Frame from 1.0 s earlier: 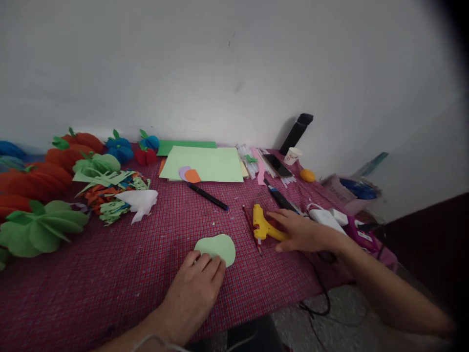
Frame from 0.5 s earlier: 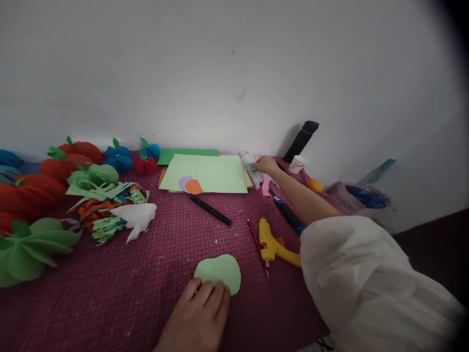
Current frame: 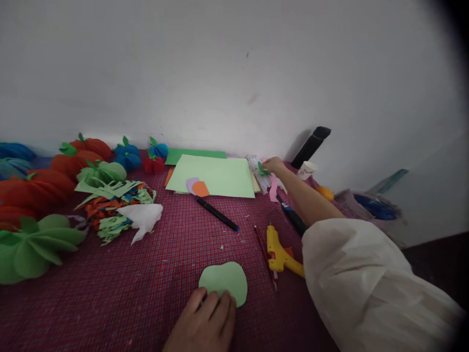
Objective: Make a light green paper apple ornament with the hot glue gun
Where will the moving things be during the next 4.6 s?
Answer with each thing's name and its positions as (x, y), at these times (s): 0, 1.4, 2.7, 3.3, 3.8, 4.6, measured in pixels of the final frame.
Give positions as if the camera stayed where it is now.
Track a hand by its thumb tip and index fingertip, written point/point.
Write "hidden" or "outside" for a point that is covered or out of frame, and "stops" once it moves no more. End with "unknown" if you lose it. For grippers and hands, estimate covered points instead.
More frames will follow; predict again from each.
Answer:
left hand: (230, 315)/(236, 305) (217, 297)/(217, 298) (207, 302)/(213, 299) stops

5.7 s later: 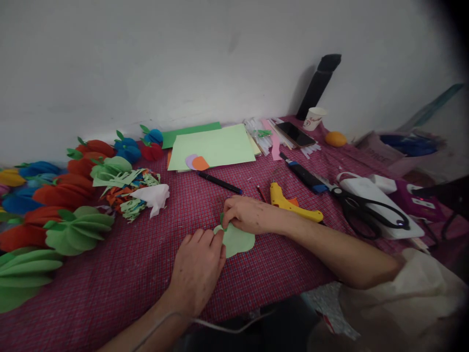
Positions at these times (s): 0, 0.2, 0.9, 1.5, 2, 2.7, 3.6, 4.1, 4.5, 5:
left hand: (220, 245)/(222, 236) (221, 244)/(223, 235) (220, 244)/(224, 230) (219, 245)/(225, 232) (221, 245)/(224, 234) (222, 246)/(227, 235) (218, 240)/(211, 242) (222, 244)/(213, 231) (227, 250)/(216, 235) (227, 250)/(217, 234)
right hand: (231, 219)/(224, 230) (231, 219)/(224, 230) (235, 208)/(225, 216) (233, 213)/(223, 221) (233, 217)/(226, 226) (232, 218)/(225, 227) (236, 211)/(235, 210) (236, 226)/(239, 219) (241, 235)/(238, 222) (241, 234)/(238, 225)

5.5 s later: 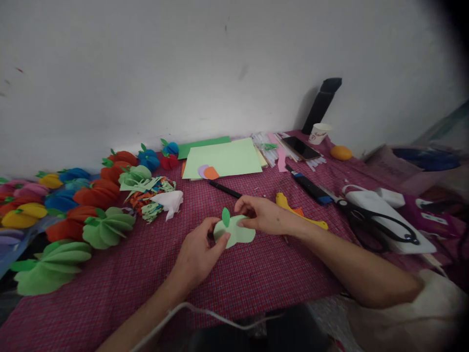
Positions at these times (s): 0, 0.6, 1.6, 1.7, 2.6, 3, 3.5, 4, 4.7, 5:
light green paper apple: (234, 231) (230, 230) (228, 226) (229, 226) (231, 227) (230, 227) (229, 230) (231, 221) (227, 214) (227, 215)
small dark green paper leaf: (226, 217) (220, 221) (223, 222) (224, 222) (230, 222) (231, 221) (230, 223) (231, 208) (228, 203) (226, 201)
left hand: (225, 233)/(223, 226) (224, 231)/(223, 231) (221, 226)/(222, 225) (221, 227)/(221, 225) (222, 226)/(225, 223) (221, 226)/(224, 223) (221, 228)/(222, 215) (230, 237)/(218, 206) (224, 231)/(223, 225) (217, 223)/(217, 221)
right hand: (241, 223)/(237, 214) (235, 223)/(233, 217) (233, 229)/(226, 222) (234, 227)/(226, 221) (237, 226)/(229, 227) (238, 225)/(229, 228) (235, 229)/(229, 230) (237, 217)/(230, 213) (238, 214)/(233, 205) (239, 214)/(233, 206)

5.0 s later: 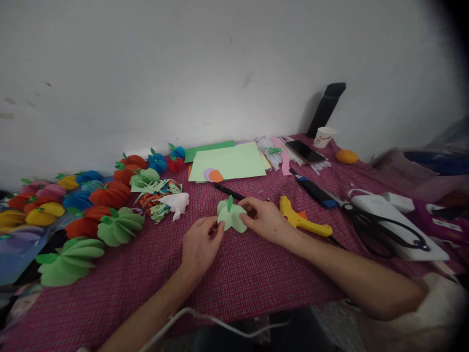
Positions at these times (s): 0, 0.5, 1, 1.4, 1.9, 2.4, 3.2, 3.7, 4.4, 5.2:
small dark green paper leaf: (230, 203) (228, 202) (228, 198) (227, 202) (226, 203) (231, 204) (233, 208) (236, 208) (245, 216) (248, 224)
left hand: (222, 224)/(222, 223) (220, 218)/(221, 219) (215, 216)/(208, 207) (219, 218)/(219, 219) (216, 217)/(211, 213) (215, 221)/(220, 220) (237, 235)/(228, 226) (222, 225)/(225, 223) (209, 224)/(219, 218) (208, 227)/(219, 220)
right hand: (243, 215)/(237, 208) (242, 213)/(237, 209) (242, 211)/(239, 209) (240, 211)/(238, 210) (243, 214)/(238, 212) (241, 211)/(237, 212) (238, 219)/(239, 216) (240, 221)/(238, 219) (248, 208)/(233, 203) (249, 213)/(241, 218)

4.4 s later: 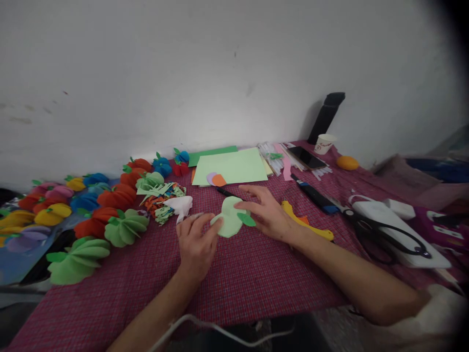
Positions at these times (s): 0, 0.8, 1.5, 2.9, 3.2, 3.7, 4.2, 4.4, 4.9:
light green paper apple: (229, 217) (231, 222) (234, 220) (241, 241) stops
small dark green paper leaf: (247, 219) (250, 227) (242, 204) (239, 221) stops
left hand: (213, 227)/(222, 221) (211, 229)/(223, 223) (224, 225)/(225, 220) (228, 237)/(227, 230) (228, 241)/(229, 233) (226, 240)/(227, 230) (227, 243)/(229, 229) (227, 243)/(231, 228) (228, 243)/(233, 229)
right hand: (250, 212)/(236, 206) (251, 217)/(243, 221) (242, 216)/(248, 220) (246, 230)/(248, 233) (248, 232)/(250, 235) stops

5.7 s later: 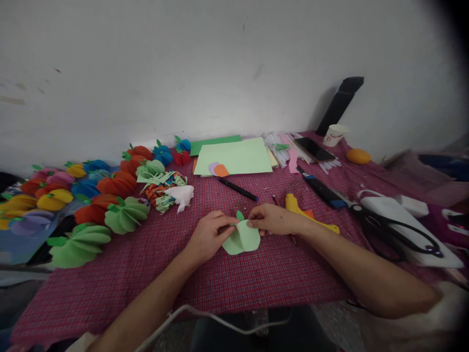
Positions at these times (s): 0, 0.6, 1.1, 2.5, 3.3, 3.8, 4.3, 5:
left hand: (233, 227)/(240, 222) (240, 238)/(235, 222) (235, 238)/(241, 217) (236, 245)/(236, 206) (224, 237)/(235, 235) (227, 241)/(232, 241) (227, 243)/(239, 235) (226, 243)/(245, 224)
right hand: (248, 225)/(250, 229) (249, 225)/(251, 230) (249, 224)/(250, 228) (249, 225)/(251, 229) (247, 226)/(247, 229) (251, 223)/(245, 224) (250, 221)/(241, 220) (246, 225)/(240, 220)

